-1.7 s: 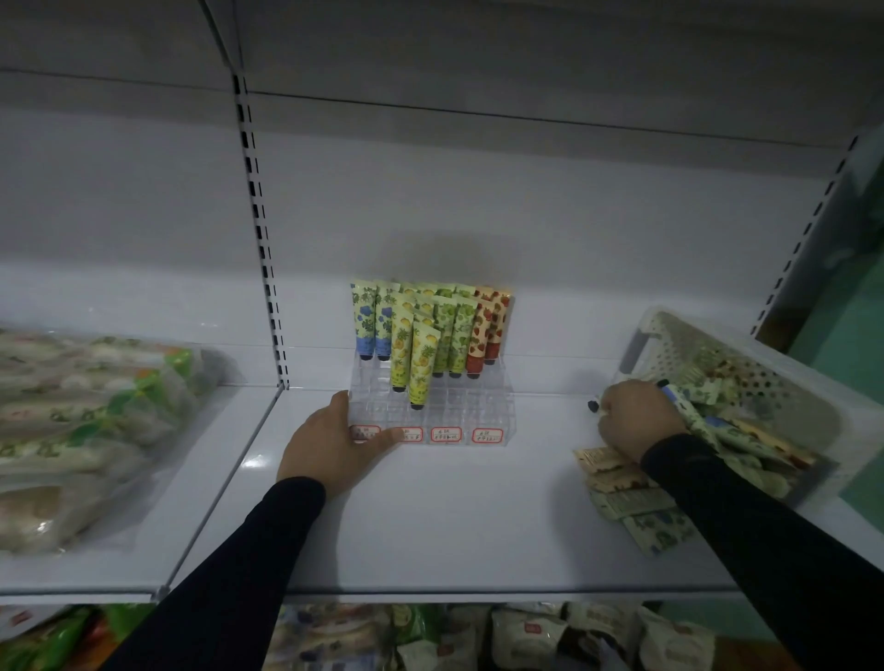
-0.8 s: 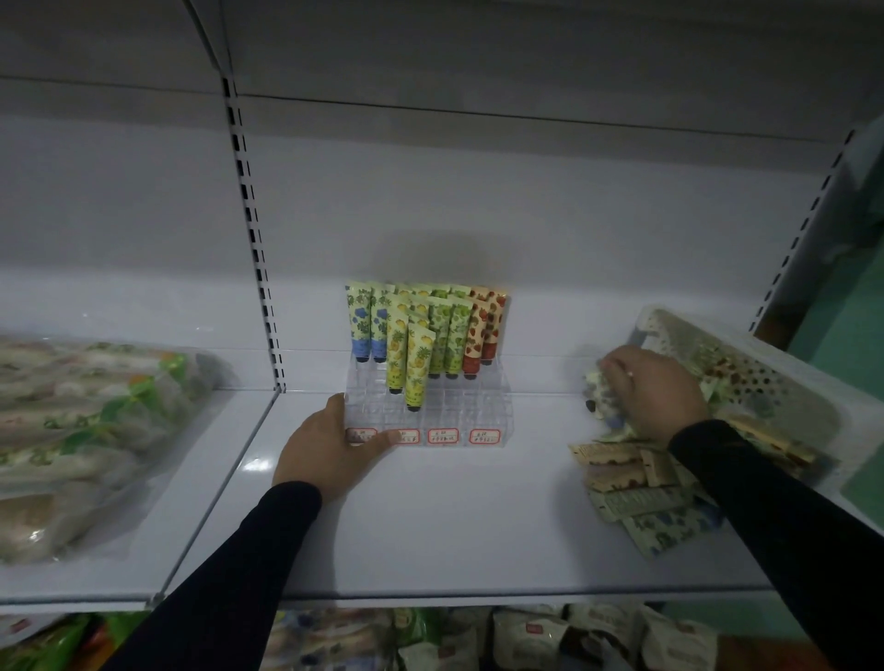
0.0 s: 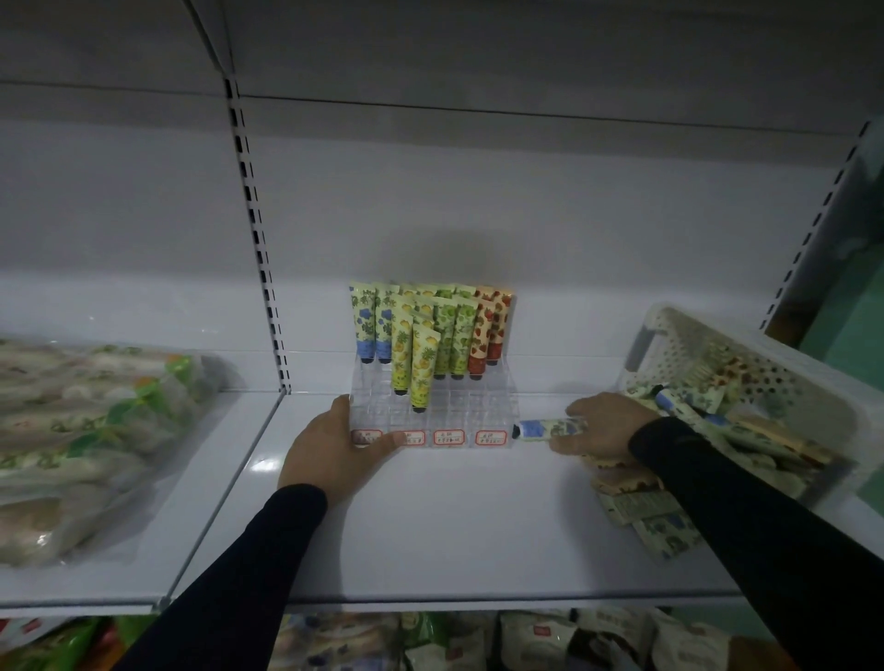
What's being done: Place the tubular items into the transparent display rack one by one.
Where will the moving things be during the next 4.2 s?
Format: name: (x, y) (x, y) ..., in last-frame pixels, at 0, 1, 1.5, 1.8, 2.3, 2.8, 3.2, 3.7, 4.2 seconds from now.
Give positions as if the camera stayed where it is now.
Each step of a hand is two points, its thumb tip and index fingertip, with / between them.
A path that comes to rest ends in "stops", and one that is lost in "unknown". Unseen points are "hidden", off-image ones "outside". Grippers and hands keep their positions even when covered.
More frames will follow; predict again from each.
blue-and-green patterned tube: (551, 429) (557, 372) (492, 382) (438, 391) (382, 394) (341, 328) (356, 324) (360, 330) (364, 330)
left hand: (405, 424)/(359, 399) (404, 426)/(360, 400) (406, 427)/(363, 402) (365, 394)/(348, 363) (382, 387)/(374, 387) (331, 317)/(323, 306) (361, 307)/(349, 295) (370, 320)/(346, 304) (370, 327)/(354, 315)
right hand: (548, 436)/(570, 410) (569, 348)/(566, 319) (502, 335)/(497, 335) (443, 349)/(440, 348) (416, 351)/(411, 362) (485, 382)/(483, 386) (484, 393)/(490, 377) (483, 398)/(490, 376) (476, 391)/(498, 365)

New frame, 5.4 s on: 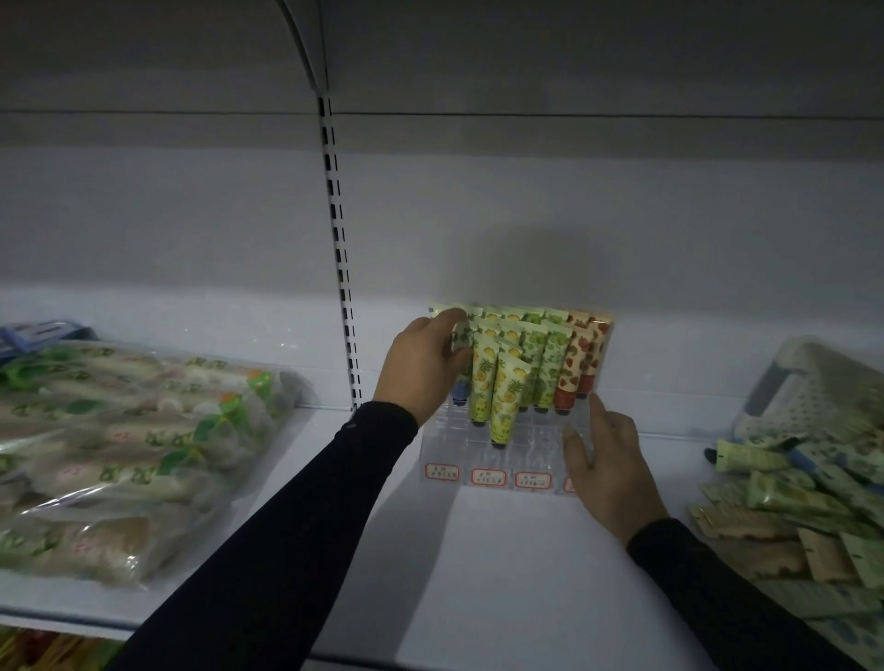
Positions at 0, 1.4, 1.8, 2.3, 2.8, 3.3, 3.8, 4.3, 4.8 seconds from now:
red-and-cream patterned tube: hidden hidden hidden hidden (769, 538) (769, 538) (751, 537) (669, 512) (513, 496)
green patterned tube: hidden hidden hidden hidden hidden hidden (827, 539) (798, 485) (654, 449)
left hand: (466, 343)/(464, 310) (463, 329)/(473, 315) (461, 337)/(471, 309) (478, 372)/(477, 362) (779, 574)/(727, 517) (810, 582)/(742, 540) (728, 541)/(702, 531) (669, 474)/(658, 485) (501, 433)/(513, 450)
right hand: (567, 429)/(587, 395) (569, 429)/(589, 401) (565, 431)/(584, 398) (608, 436)/(622, 399) (813, 525)/(814, 491) (832, 577)/(781, 516) (834, 579)/(807, 505) (797, 466)/(776, 427) (665, 425)/(656, 428)

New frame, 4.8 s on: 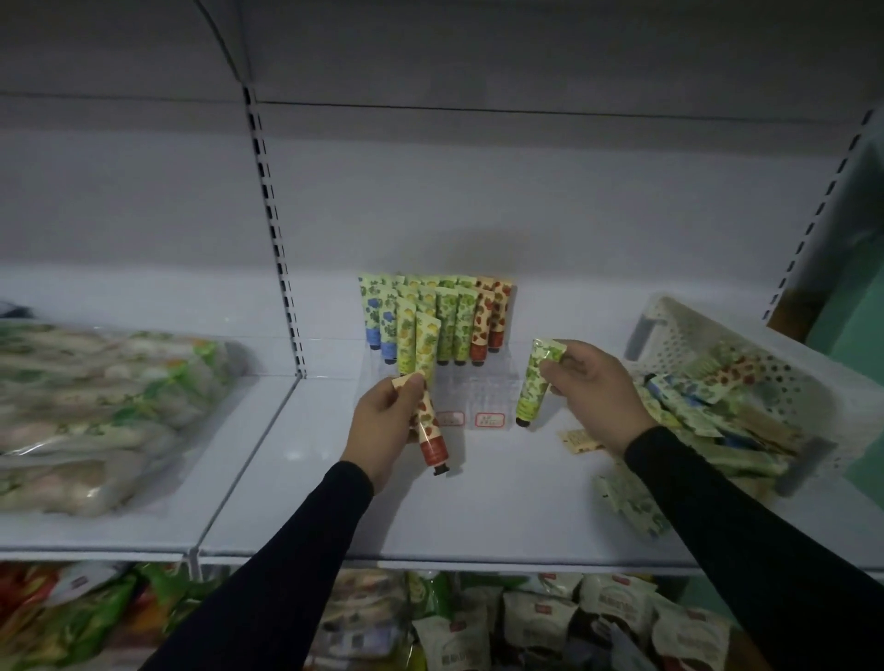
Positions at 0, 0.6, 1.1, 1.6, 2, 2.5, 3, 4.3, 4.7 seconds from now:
red-and-cream patterned tube: (427, 426) (420, 438) (417, 437) (418, 438) (418, 438) (419, 439) (419, 440) (479, 402) (494, 369)
green patterned tube: (536, 382) (481, 340) (449, 336) stops
left hand: (417, 377)/(428, 391) (416, 390)/(423, 407) (415, 390)/(424, 407) (415, 390)/(423, 408) (416, 389)/(425, 406) (415, 391)/(425, 404) (415, 391)/(425, 405) (482, 407)/(483, 408) (461, 420)/(460, 425)
right hand: (542, 361)/(539, 366) (490, 314)/(489, 326) (458, 309)/(460, 322) (457, 308)/(464, 327) (453, 306)/(462, 330) (450, 308)/(458, 333) (456, 307)/(458, 328) (487, 360)/(481, 375) (507, 331)/(500, 339)

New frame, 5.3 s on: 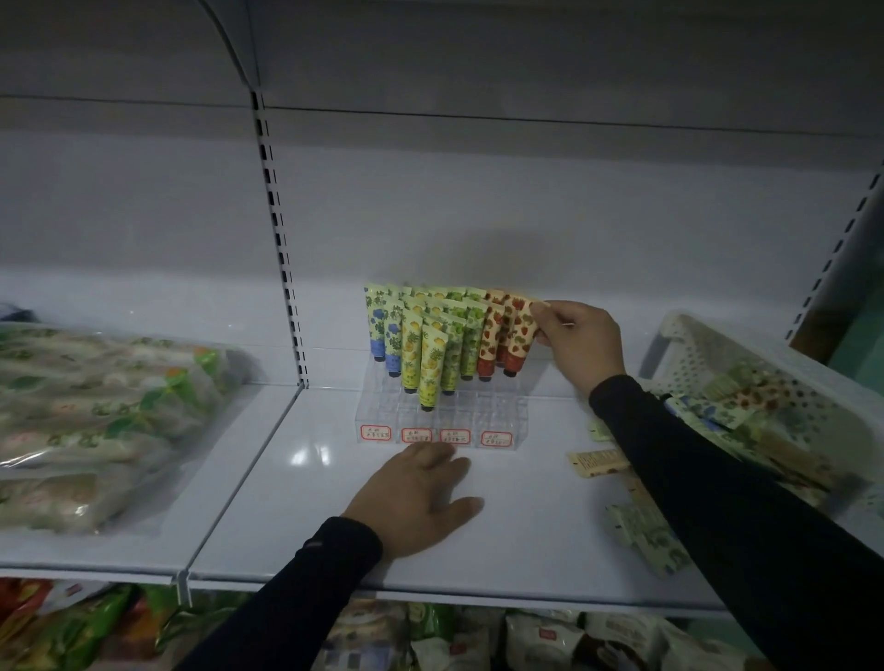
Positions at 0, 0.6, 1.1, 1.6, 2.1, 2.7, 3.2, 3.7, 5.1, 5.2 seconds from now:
green patterned tube: hidden hidden hidden hidden hidden (676, 508) (689, 494) (637, 490) (558, 412) (551, 414)
blue-and-green patterned tube: hidden hidden hidden hidden hidden hidden hidden (588, 491) (479, 433) (474, 433)
blue-and-green patterned tube: hidden hidden hidden hidden hidden (693, 545) (689, 524) (601, 513) (502, 463) (500, 461)
left hand: (477, 498)/(466, 454) (477, 497)/(467, 454) (479, 499)/(467, 458) (479, 499)/(468, 455) (480, 498)/(468, 455) (651, 531)/(631, 486) (667, 534)/(648, 492) (587, 524)/(564, 490) (530, 439)/(505, 417) (538, 445)/(504, 414)
right hand: (534, 303)/(528, 310) (518, 309)/(521, 325) (519, 304)/(525, 331) (514, 305)/(523, 335) (545, 306)/(549, 335) (670, 457)/(659, 450) (719, 504)/(685, 481) (643, 496)/(625, 479) (566, 367)/(555, 379) (556, 371)/(545, 375)

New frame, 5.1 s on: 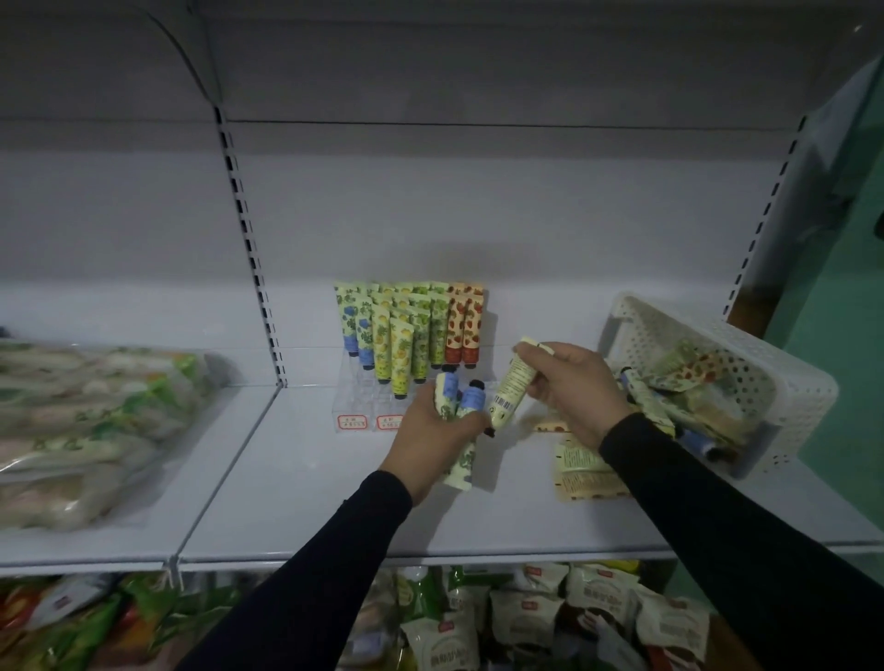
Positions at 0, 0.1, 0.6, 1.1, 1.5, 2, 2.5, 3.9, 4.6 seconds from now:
green patterned tube: (512, 386) (506, 389) (469, 396) (466, 391) (464, 345) (438, 337) stops
blue-and-green patterned tube: (445, 412) (440, 412) (420, 420) (415, 422) (393, 419) (358, 417) stops
blue-and-green patterned tube: (466, 436) (462, 433) (434, 438) (432, 445) (409, 441) (377, 435) stops
left hand: (490, 414)/(469, 397) (497, 418)/(467, 394) (461, 416)/(457, 407) (455, 422)/(451, 409) (434, 416)/(415, 414) (399, 416)/(382, 404) stops
right hand: (519, 347)/(512, 359) (512, 352)/(502, 356) (476, 346)/(462, 360) (469, 356)/(470, 356) (481, 319)/(479, 321) (443, 307)/(446, 310) (441, 304)/(444, 309) (447, 303)/(447, 307) (442, 310)/(442, 318)

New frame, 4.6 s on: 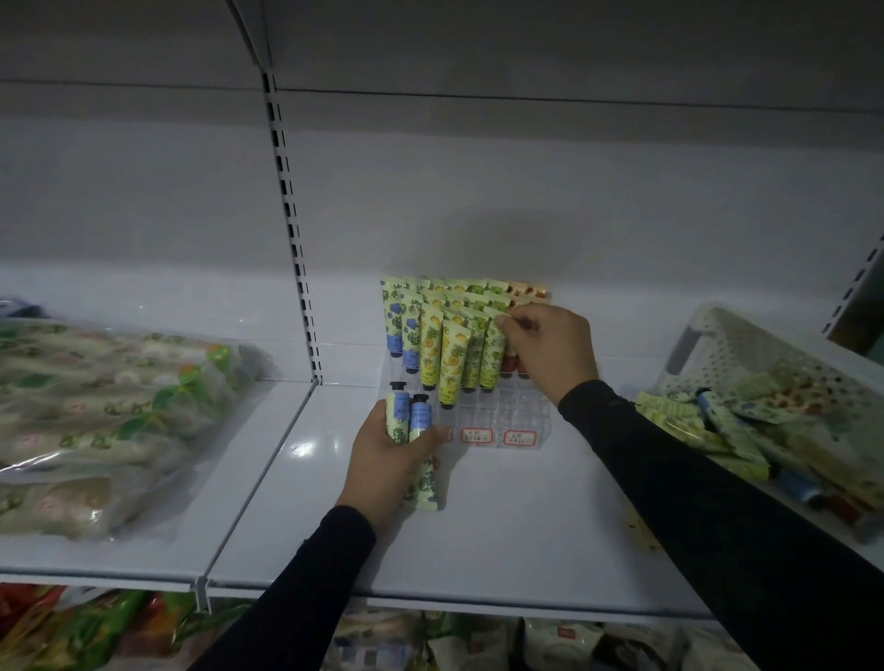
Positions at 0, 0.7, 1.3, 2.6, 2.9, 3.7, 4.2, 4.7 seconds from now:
blue-and-green patterned tube: (398, 429) (398, 429) (418, 430) (379, 396) (363, 392) (352, 354) (345, 340) (377, 325)
blue-and-green patterned tube: (421, 452) (423, 452) (443, 455) (438, 438) (439, 410) (431, 399) (436, 410) (443, 401)
left hand: (449, 431)/(434, 410) (449, 430)/(432, 411) (468, 446)/(455, 416) (417, 389)/(410, 387) (380, 366)/(377, 384) (363, 326)/(346, 319) (349, 346)/(335, 331) (380, 316)/(367, 307)
right hand: (503, 314)/(500, 322) (499, 314)/(500, 323) (492, 375)/(490, 390) (427, 421)/(437, 426) (433, 396)/(438, 396) (426, 386)/(436, 392) (430, 395)/(437, 396) (437, 388)/(444, 391)

